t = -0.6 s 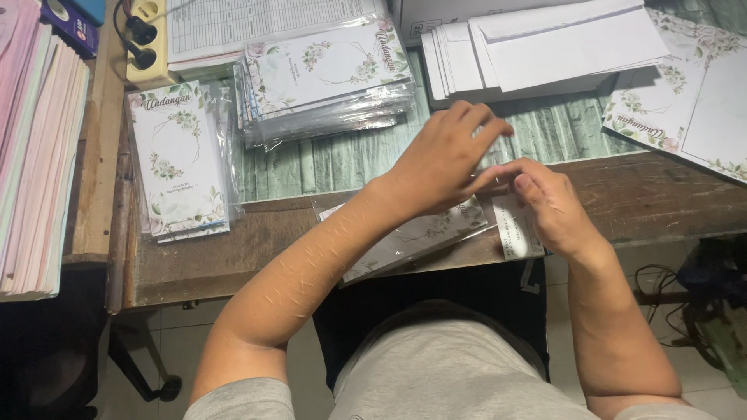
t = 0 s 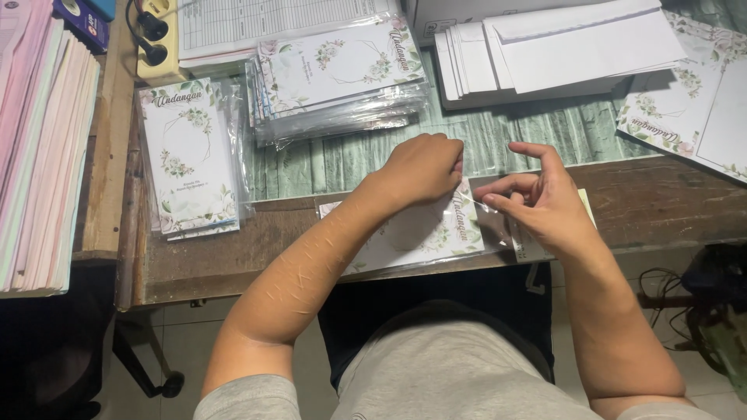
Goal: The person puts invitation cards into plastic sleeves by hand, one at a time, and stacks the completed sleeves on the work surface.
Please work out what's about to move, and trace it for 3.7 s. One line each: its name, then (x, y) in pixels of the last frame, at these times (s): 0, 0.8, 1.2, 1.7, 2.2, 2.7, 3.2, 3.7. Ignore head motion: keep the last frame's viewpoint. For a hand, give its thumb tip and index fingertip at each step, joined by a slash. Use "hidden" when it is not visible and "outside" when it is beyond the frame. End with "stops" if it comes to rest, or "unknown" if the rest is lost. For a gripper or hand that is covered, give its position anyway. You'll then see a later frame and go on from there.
floral invitation card in clear plastic sleeve: (414, 230) (433, 145) (433, 162) (443, 183) (453, 172) (453, 175) (457, 177) (451, 173)
left hand: (460, 177)/(451, 168) (372, 77)/(368, 83) (398, 88)/(400, 76) (411, 100)/(413, 91) (393, 99)/(405, 90) (408, 98)/(385, 84) (414, 127)/(398, 93) (417, 121)/(410, 115)
right hand: (484, 201)/(509, 151) (466, 101)/(477, 75) (462, 102)/(471, 88) (461, 98)/(461, 92) (487, 79)/(488, 74) (479, 95)/(479, 83) (479, 99)/(477, 88) (472, 101)/(479, 71)

